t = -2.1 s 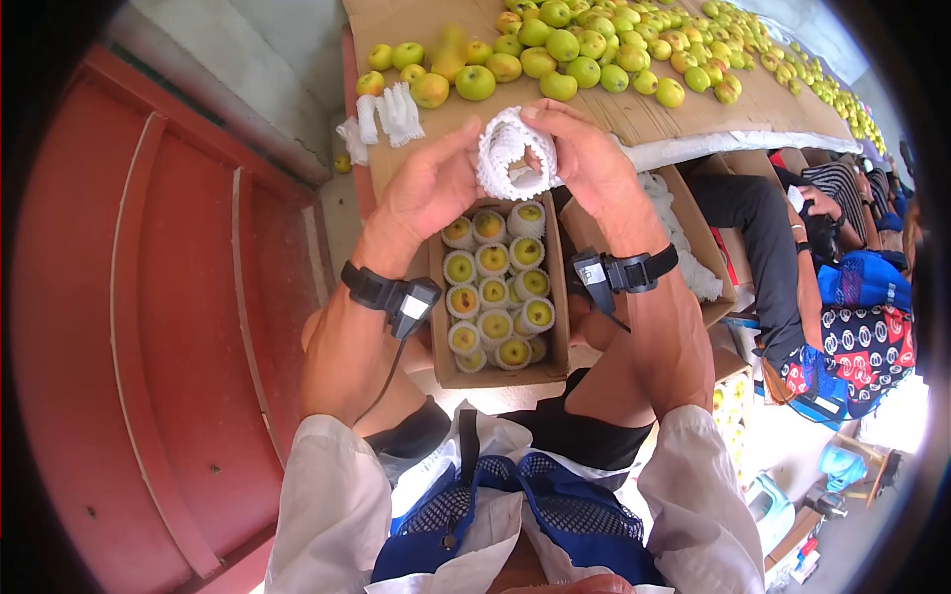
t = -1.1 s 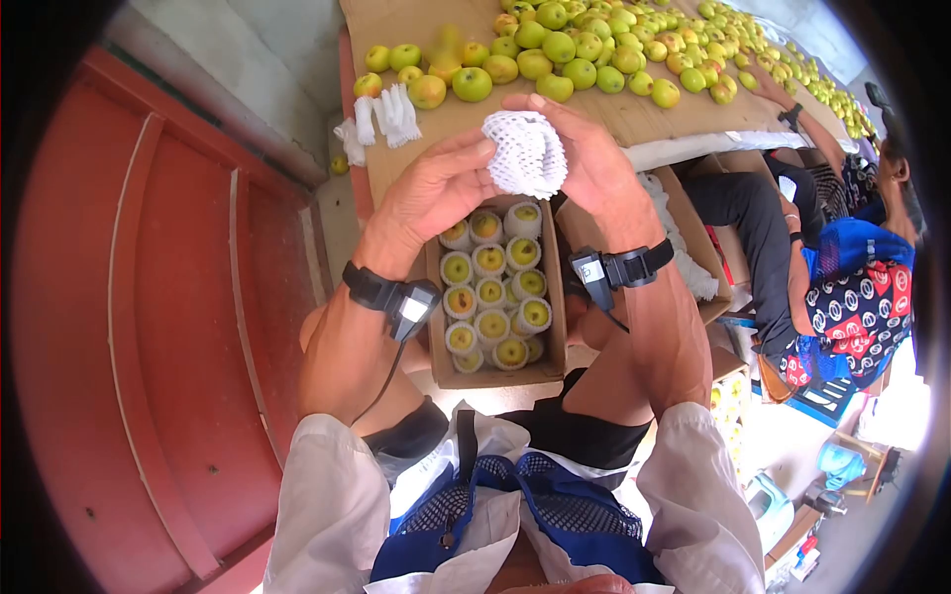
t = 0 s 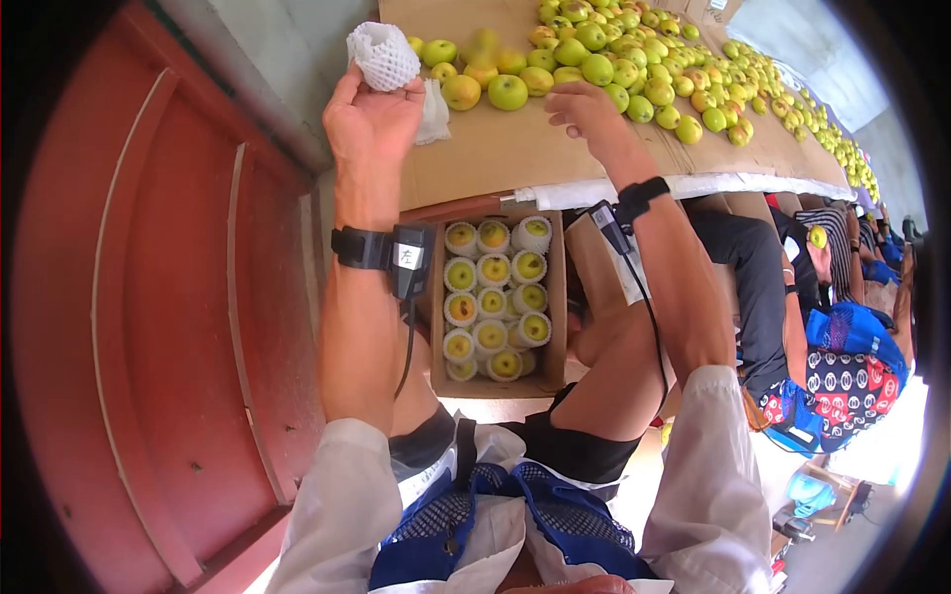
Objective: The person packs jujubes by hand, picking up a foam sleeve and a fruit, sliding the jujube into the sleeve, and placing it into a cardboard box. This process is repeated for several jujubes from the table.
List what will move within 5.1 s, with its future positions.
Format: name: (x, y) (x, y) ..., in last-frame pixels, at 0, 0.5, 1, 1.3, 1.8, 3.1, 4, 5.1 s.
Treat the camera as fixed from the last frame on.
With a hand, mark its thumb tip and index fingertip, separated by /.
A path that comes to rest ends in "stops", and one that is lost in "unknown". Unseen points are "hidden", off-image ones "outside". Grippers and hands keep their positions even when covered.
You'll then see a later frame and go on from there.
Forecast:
white foam net sleeve: (383, 56) (363, 63) (365, 65) (372, 63) (355, 62) (409, 67) (458, 77) (507, 111)
yellow-green jujube: (462, 92) (462, 92) (451, 90) (453, 92) (497, 73) (521, 140) stops
left hand: (354, 63)/(368, 42) (328, 70)/(343, 48) (330, 73)/(342, 50) (334, 69)/(350, 44) (319, 69)/(331, 46) (367, 53)/(393, 37) (467, 84)/(463, 73) (458, 81)/(480, 78)
right hand: (553, 99)/(554, 90) (495, 103)/(503, 69) (462, 99)/(457, 77) (463, 101)/(457, 76) (514, 64)/(483, 72) (520, 147)/(534, 117) (472, 76)/(483, 75) (537, 87)/(514, 81)

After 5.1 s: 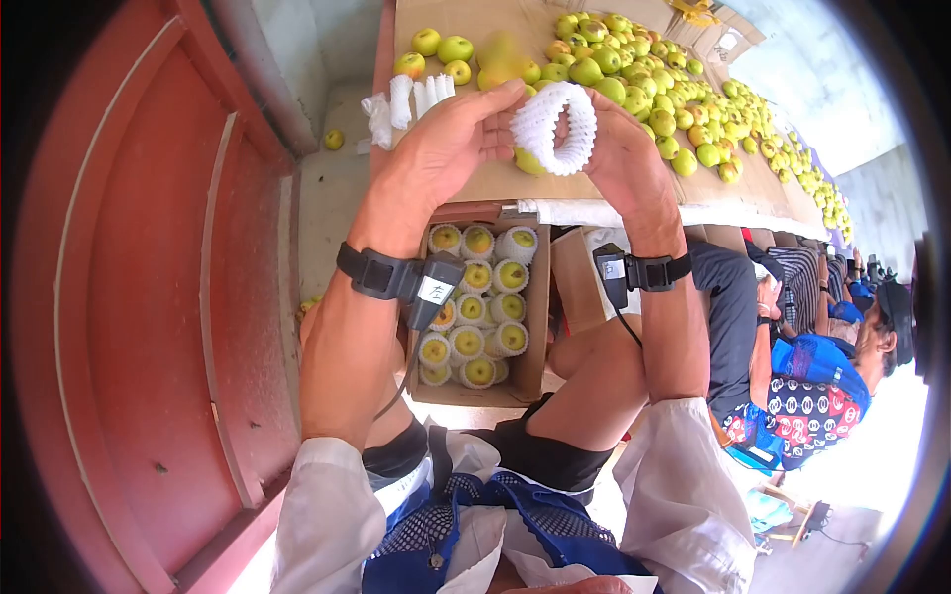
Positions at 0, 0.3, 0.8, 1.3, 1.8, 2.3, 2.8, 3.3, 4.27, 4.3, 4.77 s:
white foam net sleeve: (554, 128) (550, 136) (562, 137) (555, 152) (546, 148) (536, 148) (532, 151) (531, 154) (538, 139) stops
yellow-green jujube: (530, 157) (530, 157) (530, 157) (530, 157) (537, 148) (532, 147) (530, 149) (530, 150) (536, 134) stops
left hand: (516, 87)/(533, 88) (525, 95)/(534, 91) (542, 113)/(554, 106) (544, 123)/(546, 134) (531, 120)/(532, 133) (525, 118)/(519, 132) (514, 125)/(501, 138) (512, 128)/(498, 141) (509, 107)/(530, 126) (509, 107)/(530, 125) (507, 102)/(526, 119)
right hand: (588, 110)/(565, 98) (583, 122)/(563, 109) (604, 114)/(584, 112) (584, 128)/(567, 127) (571, 126)/(560, 132) (557, 124)/(557, 130) (560, 127)/(562, 136) (555, 129)/(558, 136) (568, 104)/(560, 117) (569, 104)/(560, 117) (590, 104)/(571, 112)

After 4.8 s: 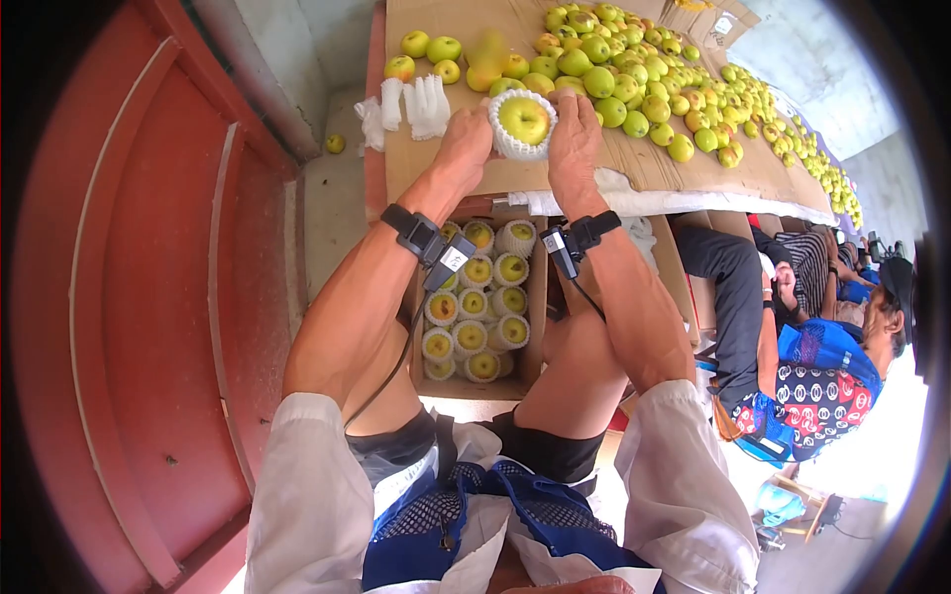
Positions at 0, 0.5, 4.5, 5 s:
left hand: (487, 96)/(508, 112) (468, 93)/(489, 111) unknown
right hand: (568, 92)/(552, 102) (548, 99)/(536, 99) unknown

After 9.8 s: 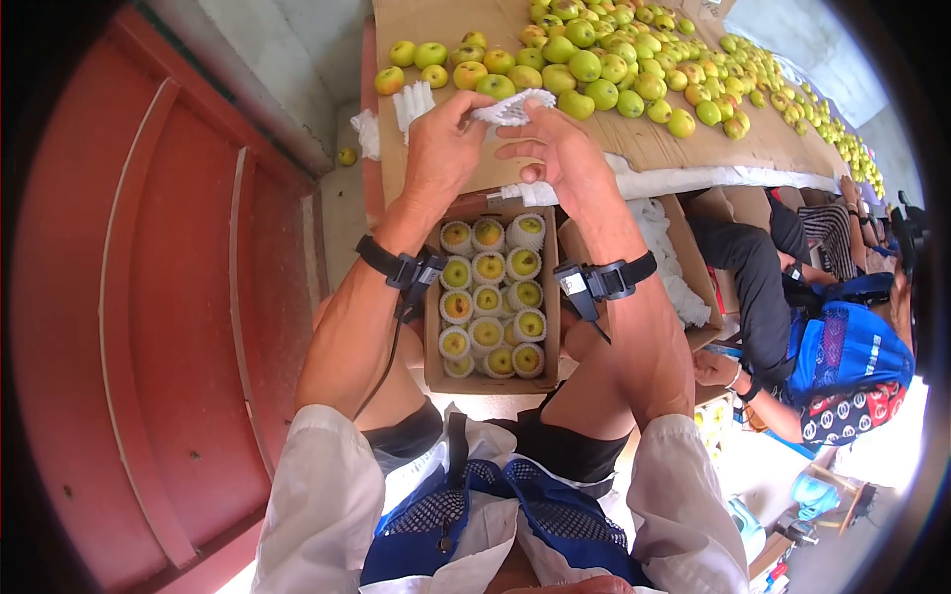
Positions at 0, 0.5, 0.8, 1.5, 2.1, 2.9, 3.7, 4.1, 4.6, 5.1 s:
white foam net sleeve: (513, 108) (542, 112) (522, 108) (513, 118) (522, 119) (533, 128) (535, 131) (532, 132) (505, 127) (512, 128)
left hand: (482, 123)/(490, 104) (531, 138)/(519, 92) (512, 128)/(509, 92) (489, 103)/(507, 101) (500, 125)/(517, 101) (504, 122)/(519, 116) (495, 113)/(493, 108) (508, 129)/(507, 122) (486, 124)/(488, 113) (487, 127)/(488, 114)
right hand: (533, 104)/(512, 113) (538, 118)/(543, 96) (532, 135)/(536, 99) (545, 107)/(530, 117) (572, 108)/(554, 106) (564, 110)/(550, 110) (561, 116)/(555, 117) (554, 113)/(552, 110) (549, 107)/(535, 115) (514, 127)/(514, 117)

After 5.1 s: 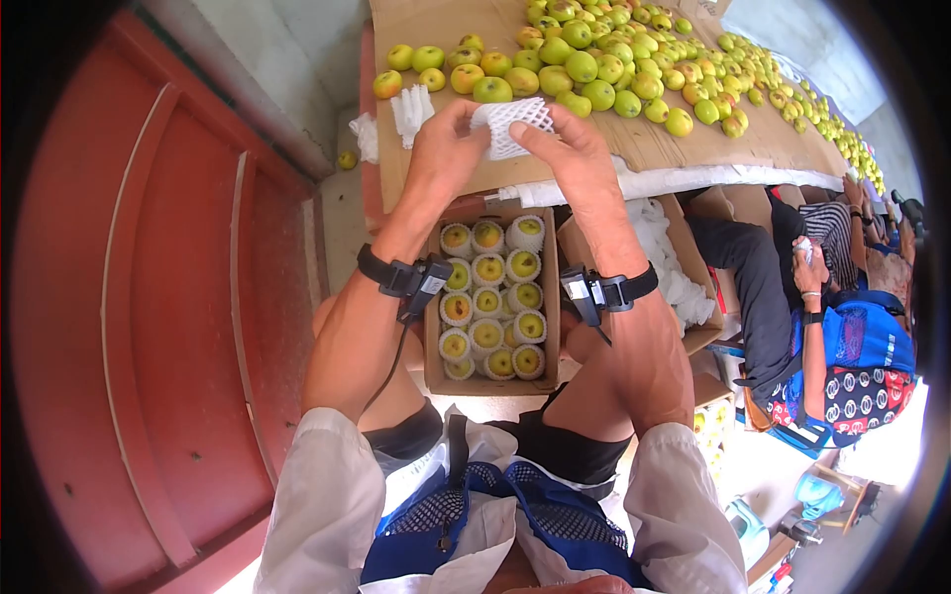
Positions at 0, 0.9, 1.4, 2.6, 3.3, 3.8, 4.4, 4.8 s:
white foam net sleeve: (513, 128) (513, 134) (498, 154) (435, 102) (417, 87) (408, 81) (404, 78) (400, 70)
yellow-orange jujube: (467, 79) (467, 79) (467, 79) (467, 79) (467, 117) (467, 142) stops
blemished green jujube: (464, 59) (464, 59) (464, 59) (461, 56) (468, 84) (471, 108) stops
left hand: (488, 127)/(488, 115) (463, 103)/(490, 108) (464, 125)/(492, 120) (414, 87)/(440, 86) (397, 73)/(409, 72) (386, 69)/(400, 68) (382, 66)/(395, 64) (377, 60)/(390, 57)
right hand: (515, 126)/(515, 117) (545, 111)/(528, 111) (522, 129)/(504, 132) (451, 66)/(459, 48) (459, 95)/(468, 74) (458, 120)/(475, 98) (475, 87)/(480, 79) (510, 102)/(518, 84)

